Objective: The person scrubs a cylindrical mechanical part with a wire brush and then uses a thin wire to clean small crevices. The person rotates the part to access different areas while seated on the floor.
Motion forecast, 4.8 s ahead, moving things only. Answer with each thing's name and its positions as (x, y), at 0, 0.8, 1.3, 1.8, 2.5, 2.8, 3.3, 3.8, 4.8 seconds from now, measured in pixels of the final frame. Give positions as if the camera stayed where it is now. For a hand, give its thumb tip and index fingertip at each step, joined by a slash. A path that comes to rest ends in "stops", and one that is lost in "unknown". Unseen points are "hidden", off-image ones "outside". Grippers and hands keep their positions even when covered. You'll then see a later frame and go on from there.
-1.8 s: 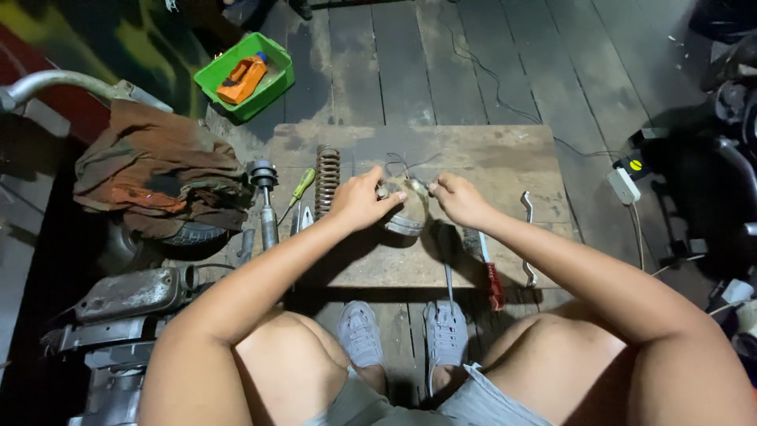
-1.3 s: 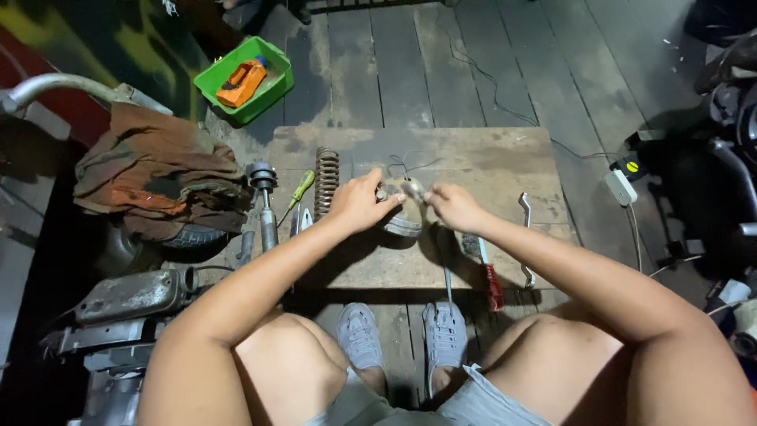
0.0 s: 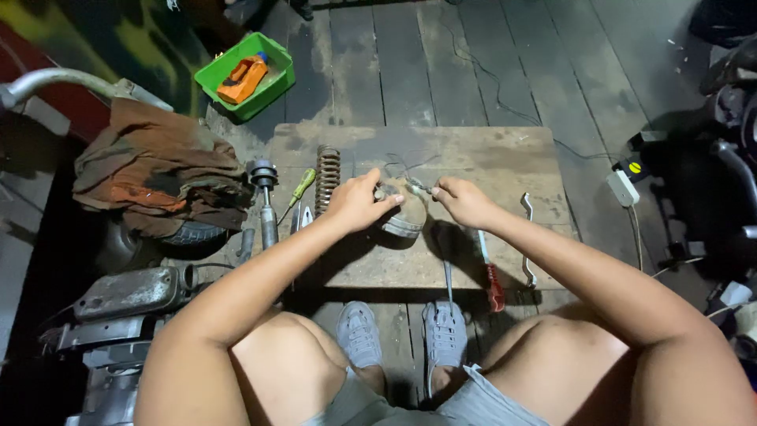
right hand: (435, 191)/(437, 200) (439, 193)/(444, 202) (436, 185)/(440, 194) (431, 196)/(436, 204) (438, 190)/(445, 194) (436, 202)/(441, 207) (436, 190)/(442, 196) (427, 202)/(430, 203) (432, 210)/(435, 210)

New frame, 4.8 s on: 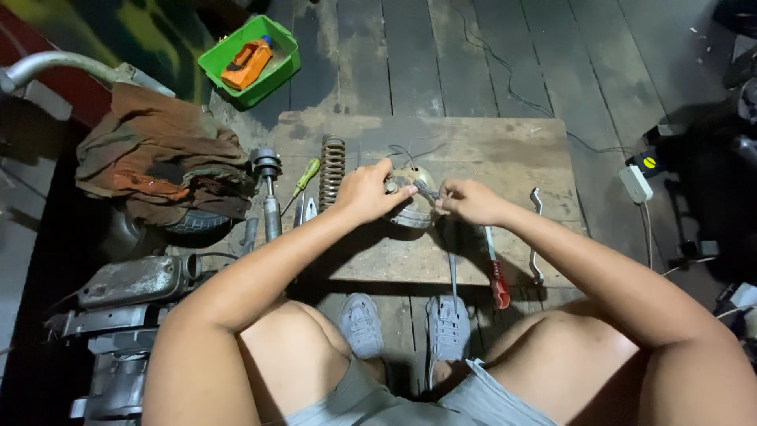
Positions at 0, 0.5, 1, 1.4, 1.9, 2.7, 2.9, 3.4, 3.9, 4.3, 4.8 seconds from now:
small grey scrubbing tool: (428, 193) (441, 182) (427, 195) (428, 192) (424, 193) (430, 202) (430, 190) (428, 196) (432, 202) (436, 198) (437, 183)
left hand: (413, 190)/(384, 184) (413, 195)/(386, 185) (414, 201)/(386, 188) (415, 208)/(386, 192) (416, 208)/(387, 192) (419, 210)/(391, 194) (421, 212)/(395, 195) (420, 214)/(395, 196) (418, 207)/(391, 193) (421, 206)/(395, 192) (424, 206)/(398, 191)
right hand: (440, 206)/(443, 205) (448, 194)/(454, 194) (440, 202)/(447, 214) (438, 201)/(447, 211) (437, 202)/(442, 211) (442, 211)/(447, 218) (439, 197)/(446, 206) (441, 209)/(446, 215) (447, 210)/(456, 217) (452, 204)/(459, 212) (447, 193)/(456, 203)

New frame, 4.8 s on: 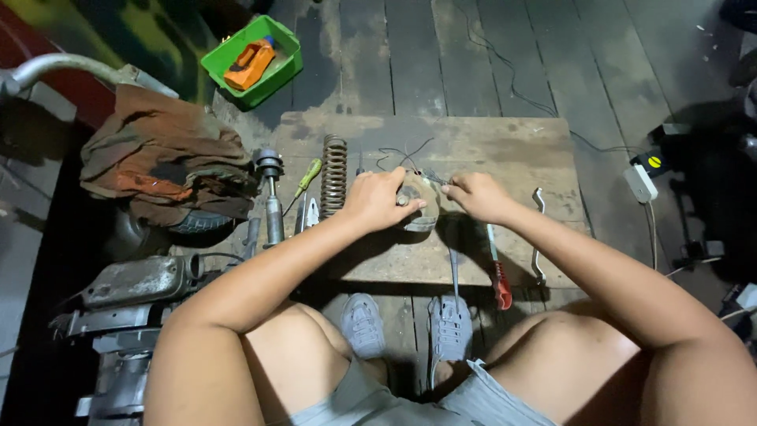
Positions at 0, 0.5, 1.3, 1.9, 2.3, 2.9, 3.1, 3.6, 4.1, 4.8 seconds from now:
round metal mechanical part with wires: (415, 201) (413, 197) (407, 192) (400, 195) (401, 197) (407, 199) stops
small grey scrubbing tool: (435, 181) (424, 186) (428, 189) (421, 203) (420, 191) (429, 191) (432, 191) (427, 195) (427, 201) (431, 200)
left hand: (423, 203)/(396, 189) (421, 200)/(393, 189) (421, 193)/(389, 186) (415, 192)/(378, 193) (414, 199)/(373, 192) (395, 210)/(399, 184) (405, 214)/(411, 186) (402, 208)/(400, 178) stops
right hand: (445, 190)/(454, 201) (433, 202)/(441, 209) (440, 196)/(448, 202) (425, 213)/(432, 214) (431, 205)/(438, 209) (438, 201)/(442, 202) (445, 196)/(448, 201) (439, 204)/(442, 200) (432, 209)/(437, 211) (437, 204)/(440, 206)

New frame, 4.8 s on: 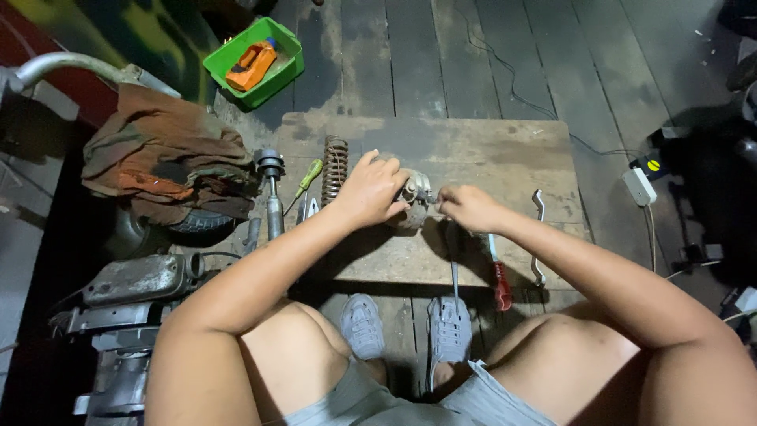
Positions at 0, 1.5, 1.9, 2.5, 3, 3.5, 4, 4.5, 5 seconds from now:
round metal mechanical part with wires: (412, 199) (422, 214) (415, 215) (411, 215) (411, 214) (411, 215) (411, 215) (409, 213) (417, 214)
left hand: (405, 209)/(404, 176) (426, 219)/(416, 194) (419, 224)/(408, 194) (417, 218)/(399, 192) (419, 217)/(397, 192) (419, 219)/(397, 192) (418, 218)/(397, 192) (418, 218)/(396, 192) (430, 215)/(406, 192)
right hand: (440, 208)/(443, 210) (445, 203)/(448, 217) (441, 208)/(435, 198) (441, 221)/(436, 212) (445, 216)/(442, 209) (441, 221)/(440, 214) (441, 226)/(443, 219) (440, 220)/(441, 214) (454, 201)/(452, 210)

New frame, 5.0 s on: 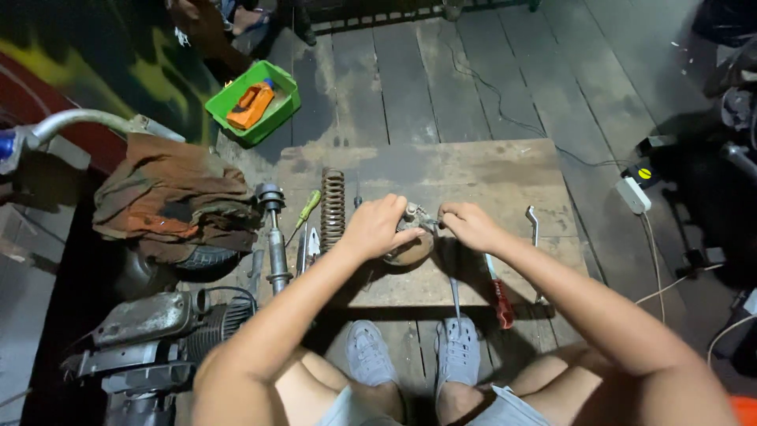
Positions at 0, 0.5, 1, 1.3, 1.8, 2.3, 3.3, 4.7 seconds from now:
small grey scrubbing tool: (431, 222) (416, 231) (418, 231) (412, 239) (425, 230) (420, 235) (417, 237) (424, 239)
left hand: (422, 234)/(397, 213) (416, 229)/(385, 215) (415, 227)/(384, 216) (414, 228)/(384, 217) stops
right hand: (444, 218)/(444, 228) (417, 241)/(418, 240) (422, 238)/(424, 242) (415, 244)/(418, 247) (427, 235)/(434, 243) (417, 245)/(418, 246) (417, 245)/(416, 243) (423, 247)/(421, 247)

